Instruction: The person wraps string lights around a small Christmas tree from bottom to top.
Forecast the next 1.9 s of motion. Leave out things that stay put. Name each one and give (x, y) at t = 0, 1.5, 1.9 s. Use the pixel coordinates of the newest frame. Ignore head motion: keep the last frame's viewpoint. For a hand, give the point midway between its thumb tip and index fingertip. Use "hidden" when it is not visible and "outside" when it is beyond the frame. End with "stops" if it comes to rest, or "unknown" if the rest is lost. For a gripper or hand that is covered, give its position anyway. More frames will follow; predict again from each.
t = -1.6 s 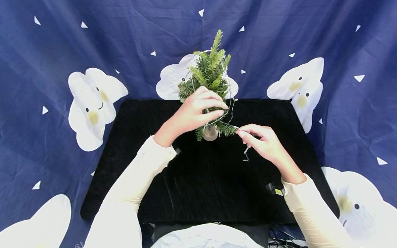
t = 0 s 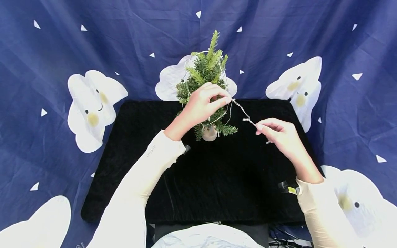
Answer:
white string lights: (227, 101) (226, 90) hidden
left hand: (230, 100) (226, 84) unknown
right hand: (257, 126) (291, 82) unknown

